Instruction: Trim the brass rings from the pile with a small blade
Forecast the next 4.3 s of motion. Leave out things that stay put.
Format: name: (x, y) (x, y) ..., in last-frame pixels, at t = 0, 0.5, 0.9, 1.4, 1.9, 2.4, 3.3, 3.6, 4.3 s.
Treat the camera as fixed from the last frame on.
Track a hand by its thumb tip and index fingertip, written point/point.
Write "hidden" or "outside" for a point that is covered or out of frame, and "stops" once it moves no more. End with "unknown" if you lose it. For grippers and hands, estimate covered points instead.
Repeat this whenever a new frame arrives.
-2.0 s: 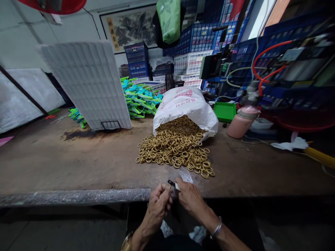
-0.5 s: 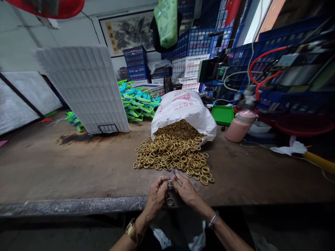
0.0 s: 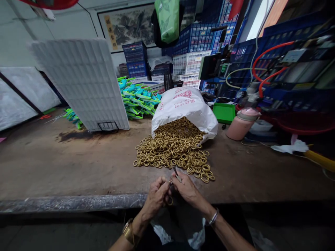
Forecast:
small blade with white handle: (177, 176) (177, 182) (172, 187) (174, 187) (169, 196) (169, 195) (175, 183) stops
bunch of brass rings: (169, 198) (169, 197) (168, 197) (168, 197) (146, 193) (149, 197) (157, 195) (156, 195) (160, 203)
left hand: (170, 181)/(169, 188) (167, 182)/(166, 188) (167, 184)/(165, 189) (167, 187)/(165, 193) (148, 179)/(149, 182) (152, 183)/(152, 187) (167, 188)/(166, 196) (166, 188)/(166, 193) (163, 187)/(163, 192)
right hand: (172, 176)/(173, 182) (174, 183)/(172, 186) (179, 192)/(170, 187) (180, 190)/(173, 189) (171, 200)/(169, 194) (175, 197)/(170, 194) (168, 183)/(169, 193) (168, 183)/(170, 189) (169, 183)/(169, 189)

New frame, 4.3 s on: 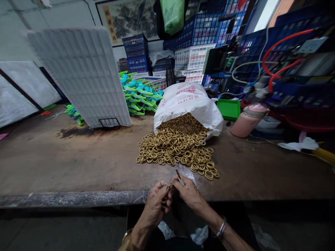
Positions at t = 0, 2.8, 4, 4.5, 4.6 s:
small blade with white handle: (180, 178) (202, 157) stops
pile of brass rings: (177, 146) (174, 150) (177, 151) (178, 154) (178, 155)
left hand: (167, 184)/(167, 190) (142, 183)/(156, 191) (156, 137)/(158, 139) unknown
right hand: (173, 180)/(173, 186) (207, 159)/(200, 152) (210, 159)/(204, 153) (207, 158)/(204, 153) (207, 158)/(204, 153)

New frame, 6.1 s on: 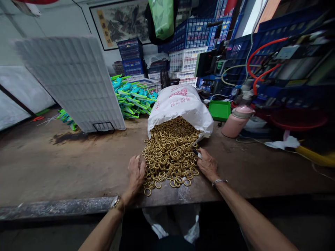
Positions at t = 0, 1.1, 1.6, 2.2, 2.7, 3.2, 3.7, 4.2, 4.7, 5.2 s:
small blade with white handle: (198, 154) (189, 184) (195, 186) (186, 190) (184, 196) (175, 206) (185, 194) (179, 185) (183, 192) (180, 191)
bunch of brass rings: hidden hidden (178, 184) (177, 196) (172, 200) (170, 201) (177, 214) (164, 213) (167, 206) (170, 199)
left hand: (143, 162)/(142, 156) (154, 173)/(150, 165) (183, 188)/(181, 182) (178, 197)/(180, 205) (170, 200)/(172, 208) (169, 202)/(169, 211) (173, 213)/(179, 224) (165, 198)/(168, 204) (171, 192)/(172, 194) (172, 196)/(172, 204)
right hand: (201, 158)/(197, 151) (191, 184)/(188, 180) (189, 182)/(189, 183) (178, 189)/(180, 198) (177, 194)/(177, 201) (179, 209)/(173, 207) (191, 198)/(183, 192) (187, 187)/(180, 183) (172, 191)/(176, 198) (171, 191)/(175, 196)

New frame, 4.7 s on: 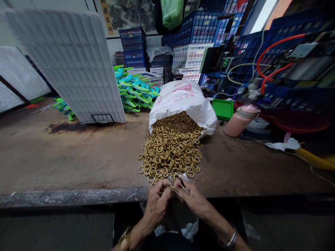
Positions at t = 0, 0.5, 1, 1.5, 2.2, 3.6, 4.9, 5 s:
small blade with white handle: (184, 187) (181, 186) (176, 194) (181, 187) (179, 178) (187, 177) (182, 182) (178, 182)
bunch of brass rings: (168, 200) (171, 194) (168, 193) (172, 199) (167, 208) hidden (166, 210) (165, 209)
left hand: (173, 187)/(173, 189) (174, 190)/(172, 199) (170, 190)/(168, 198) (173, 198)/(171, 207) (170, 192)/(171, 198) (179, 175)/(180, 181) (172, 192)/(174, 200) (170, 193)/(172, 196)
right hand: (174, 186)/(177, 193) (172, 185)/(175, 191) (178, 195)/(173, 195) (188, 195)/(179, 188) (184, 179)/(181, 178) (179, 172)/(181, 180) (184, 184)/(181, 179) (181, 185)/(178, 180)

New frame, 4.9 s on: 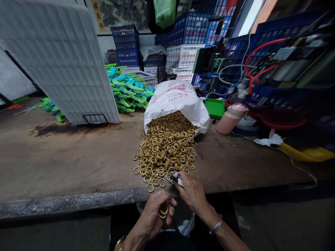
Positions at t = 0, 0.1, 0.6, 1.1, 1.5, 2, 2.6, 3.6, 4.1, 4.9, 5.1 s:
small blade with white handle: (178, 181) (174, 181) (177, 186) (179, 179) (179, 180) (170, 189) (171, 177) (177, 180) (177, 182) (166, 182) (164, 182)
bunch of brass rings: (163, 210) (162, 209) hidden hidden hidden hidden (155, 203) hidden hidden (156, 225) (155, 222)
left hand: (168, 191)/(170, 199) (167, 192)/(168, 195) (165, 182)/(166, 185) (169, 185)/(168, 190) (166, 185)/(167, 193) (166, 185)/(164, 192) (158, 187)/(161, 188) (166, 187)/(167, 192) (165, 185)/(165, 196) (162, 206)/(163, 215) (159, 203)/(163, 209)
right hand: (180, 182)/(177, 178) (177, 183)/(174, 178) (174, 187)/(172, 189) (171, 180)/(173, 192) (171, 179)/(171, 187) (177, 194)/(168, 189) (173, 179)/(172, 176) (168, 181)/(169, 188) (171, 181)/(171, 189) (169, 185)/(166, 182) (168, 183)/(165, 180)

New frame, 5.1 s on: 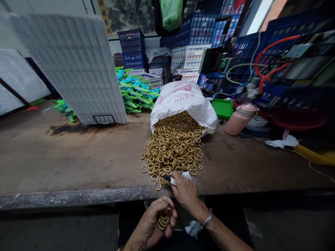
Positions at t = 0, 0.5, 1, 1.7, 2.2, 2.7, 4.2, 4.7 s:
small blade with white handle: (171, 181) (179, 178) (179, 179) (180, 181) (179, 186) (175, 191) (169, 177) (183, 176)
bunch of brass rings: (164, 219) (162, 203) (166, 200) (168, 200) (168, 200) (169, 201) hidden hidden
brass ring: hidden (174, 177) (172, 189) (171, 187) (171, 187) (170, 188) hidden hidden
left hand: (167, 201)/(171, 206) (167, 188)/(166, 188) (169, 185)/(171, 185) (171, 188)/(173, 193) (169, 187)/(168, 192) (171, 189)/(166, 195) unknown
right hand: (175, 182)/(172, 179) (177, 181)/(177, 183) (172, 188)/(175, 189) (171, 181)/(175, 187) (176, 187)/(175, 191) (181, 197)/(173, 195) (172, 180)/(168, 179) (174, 182)/(176, 186)

